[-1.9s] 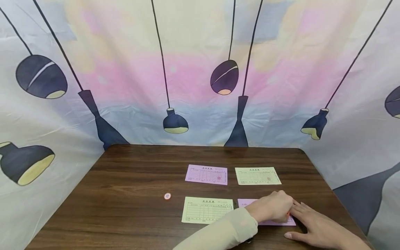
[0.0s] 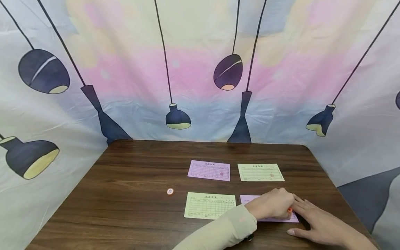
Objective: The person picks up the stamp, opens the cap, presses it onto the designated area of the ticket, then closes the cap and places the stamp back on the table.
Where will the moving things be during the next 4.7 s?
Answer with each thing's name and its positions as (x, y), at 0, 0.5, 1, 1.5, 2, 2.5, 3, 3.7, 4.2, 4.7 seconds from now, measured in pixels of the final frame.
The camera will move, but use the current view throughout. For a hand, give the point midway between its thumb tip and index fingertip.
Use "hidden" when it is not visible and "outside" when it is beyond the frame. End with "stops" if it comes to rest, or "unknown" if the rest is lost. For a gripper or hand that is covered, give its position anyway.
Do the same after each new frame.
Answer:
orange stamp: (290, 210) (282, 199) (268, 195) (248, 198) (236, 198) (224, 200) (222, 206) (220, 206) (223, 207) (227, 208)
left hand: (284, 214) (280, 203) (265, 201) (245, 204) (231, 204) (220, 206) (217, 212) (215, 213) (219, 213) (221, 213)
right hand: (283, 217) (281, 214) (281, 214) (274, 210) (251, 210) (237, 210) (232, 217) (228, 219) stops

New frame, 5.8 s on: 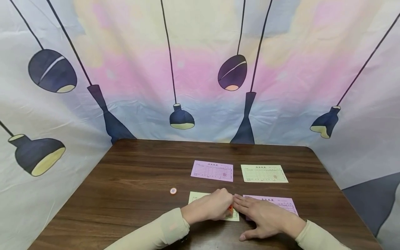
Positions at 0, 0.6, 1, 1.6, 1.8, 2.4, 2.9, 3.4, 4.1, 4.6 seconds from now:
orange stamp: (231, 208) (230, 208) (231, 208) (231, 209) (231, 210) (231, 211) (224, 195) (207, 188) (177, 175) (161, 171)
left hand: (225, 213) (226, 213) (224, 212) (222, 211) (223, 212) (223, 212) (221, 202) (206, 194) (175, 179) (160, 174)

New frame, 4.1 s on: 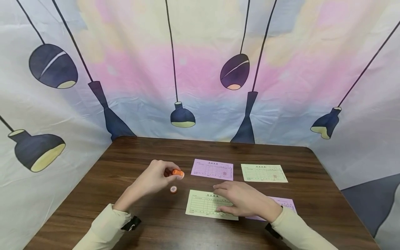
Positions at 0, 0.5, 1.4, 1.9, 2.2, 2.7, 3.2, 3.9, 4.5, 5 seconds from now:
orange stamp: (177, 173) (162, 169) (155, 167) (156, 168) (156, 168) (156, 168) (158, 167) (171, 170) (189, 176) (196, 178)
small round stamp cap: (173, 189) (173, 189) (173, 189) (173, 189) (173, 189) (173, 189) (173, 188) (187, 179) (200, 176) (207, 178)
left hand: (176, 177) (161, 172) (154, 170) (155, 170) (155, 170) (155, 170) (157, 170) (169, 173) (185, 178) (192, 181)
right hand: (210, 202) (198, 200) (176, 189) (167, 192) (163, 193) (166, 192) (166, 191) (180, 181) (192, 179) (200, 181)

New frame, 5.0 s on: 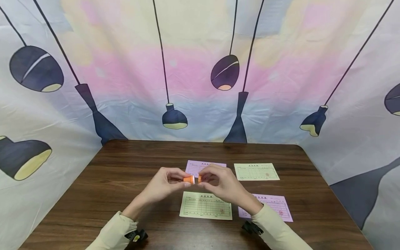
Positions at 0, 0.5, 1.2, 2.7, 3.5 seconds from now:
orange stamp: (189, 180) (191, 181) (191, 182) (188, 180) (168, 184)
small round stamp cap: (200, 179) (201, 181) (196, 182) (193, 182) (169, 188)
left hand: (185, 182) (188, 185) (187, 185) (184, 182) (164, 186)
right hand: (193, 182) (195, 185) (189, 186) (192, 185) (205, 182)

